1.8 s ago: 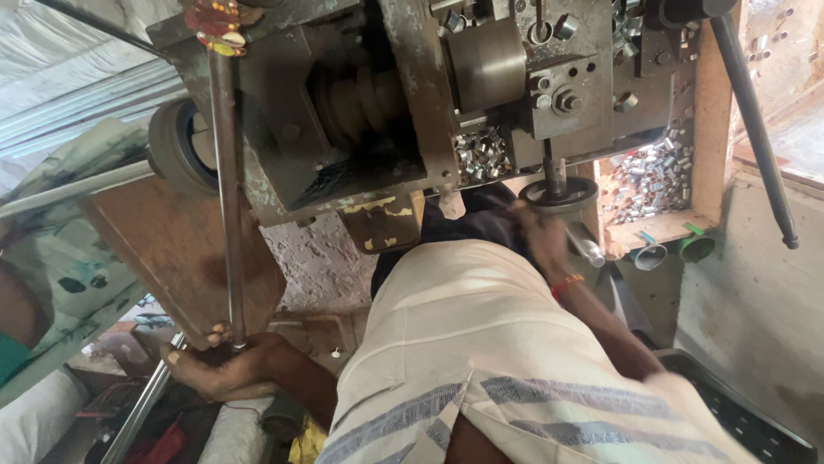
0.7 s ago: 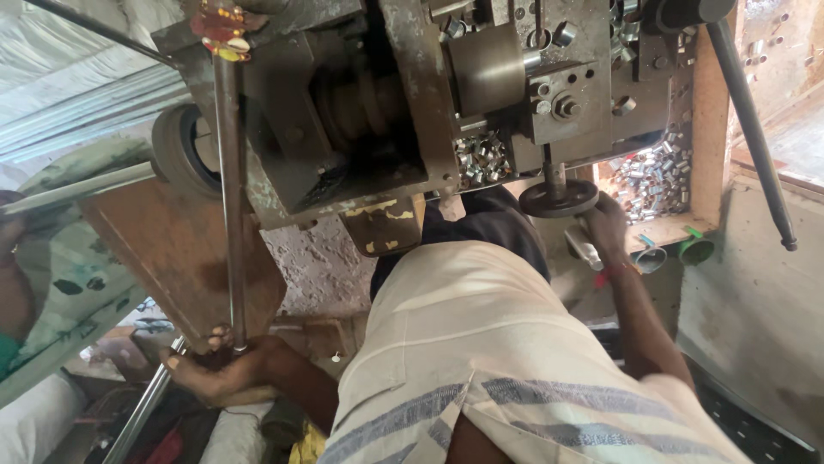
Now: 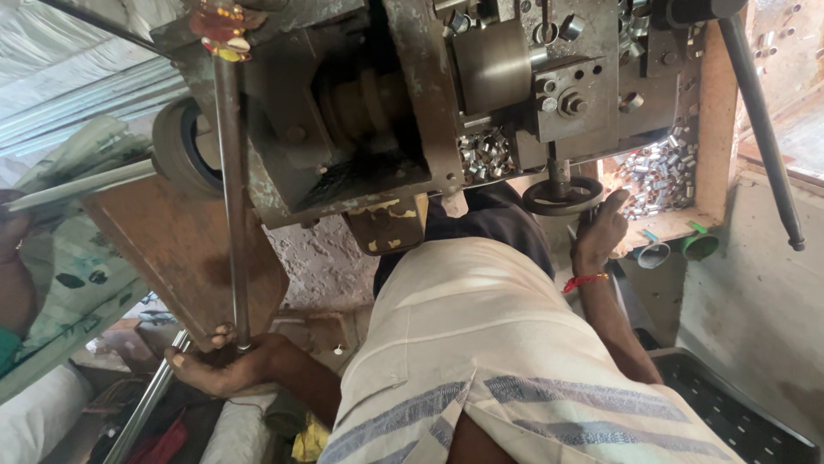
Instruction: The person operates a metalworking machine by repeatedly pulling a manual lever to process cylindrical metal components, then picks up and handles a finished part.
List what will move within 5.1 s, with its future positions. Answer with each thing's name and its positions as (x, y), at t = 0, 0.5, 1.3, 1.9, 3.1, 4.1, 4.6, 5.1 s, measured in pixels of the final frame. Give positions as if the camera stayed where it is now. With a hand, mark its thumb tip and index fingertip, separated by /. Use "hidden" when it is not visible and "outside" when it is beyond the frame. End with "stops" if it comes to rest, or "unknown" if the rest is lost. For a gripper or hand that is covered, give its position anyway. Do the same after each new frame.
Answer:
left hand: (180, 366)/(175, 339) (177, 366)/(173, 338) (237, 337)/(198, 369) (211, 339)/(184, 369) (217, 345)/(190, 370) (228, 340)/(193, 365) (214, 331)/(184, 365) (184, 354)/(182, 335)
right hand: (627, 194)/(584, 216) (605, 196)/(571, 217) (548, 207)/(554, 196) (528, 214)/(527, 214) (536, 215)/(541, 211) (516, 216)/(519, 210) (579, 202)/(573, 197) (609, 203)/(576, 198)

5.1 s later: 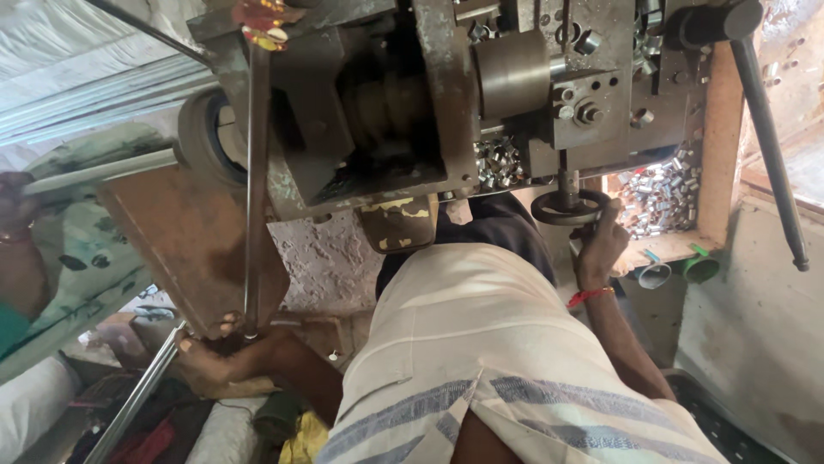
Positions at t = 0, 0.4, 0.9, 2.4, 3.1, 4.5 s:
left hand: (189, 344)/(188, 326) (226, 326)/(195, 355) (235, 327)/(201, 362) (219, 339)/(191, 349) (234, 326)/(204, 355) (215, 339)/(184, 347)
right hand: (619, 207)/(585, 201) (640, 195)/(602, 222) (538, 216)/(542, 215) (598, 202)/(574, 217) (646, 193)/(604, 225) (590, 217)/(590, 210)

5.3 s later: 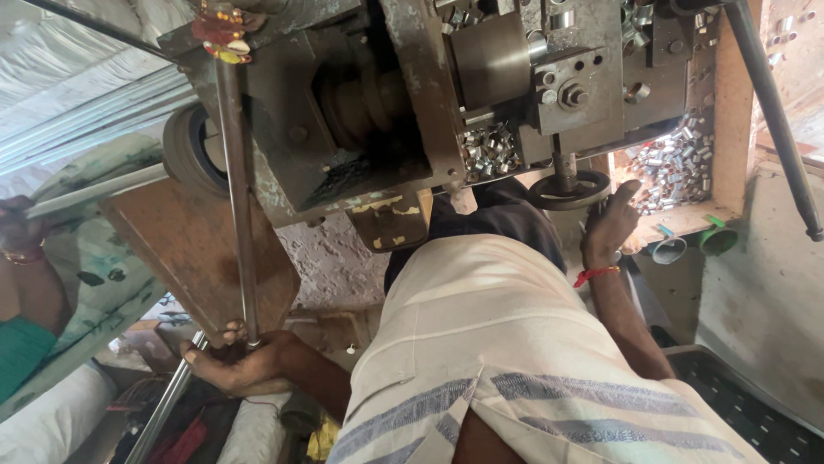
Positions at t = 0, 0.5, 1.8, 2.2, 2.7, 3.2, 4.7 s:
left hand: (193, 363)/(186, 336) (196, 350)/(192, 337) (220, 332)/(193, 361) (214, 338)/(186, 356) (228, 328)/(198, 361) (223, 340)/(193, 358) (220, 337)/(189, 348)
right hand: (623, 187)/(621, 193) (591, 189)/(575, 203) (536, 205)/(538, 194) (621, 184)/(581, 187) (648, 179)/(606, 210) (563, 194)/(562, 183) (633, 186)/(586, 204)

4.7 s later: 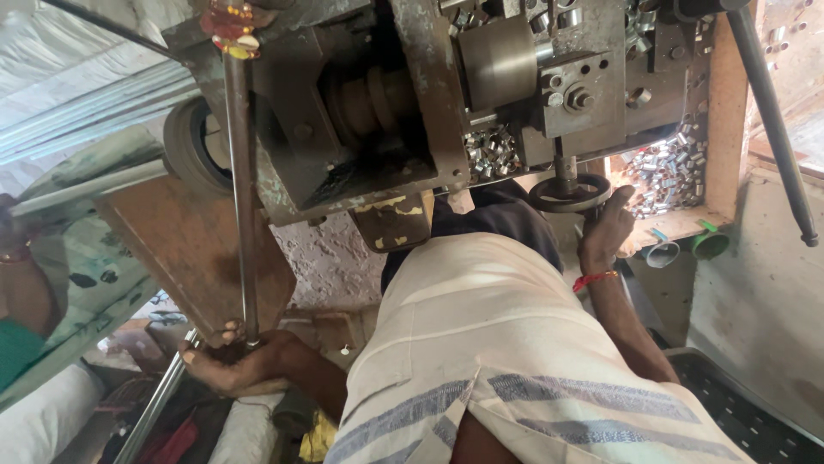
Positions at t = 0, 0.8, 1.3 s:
left hand: (220, 338)/(188, 348) (209, 336)/(183, 346) (202, 372)/(224, 341)
right hand: (633, 186)/(587, 204) (541, 198)/(541, 188) (560, 202)/(557, 187)

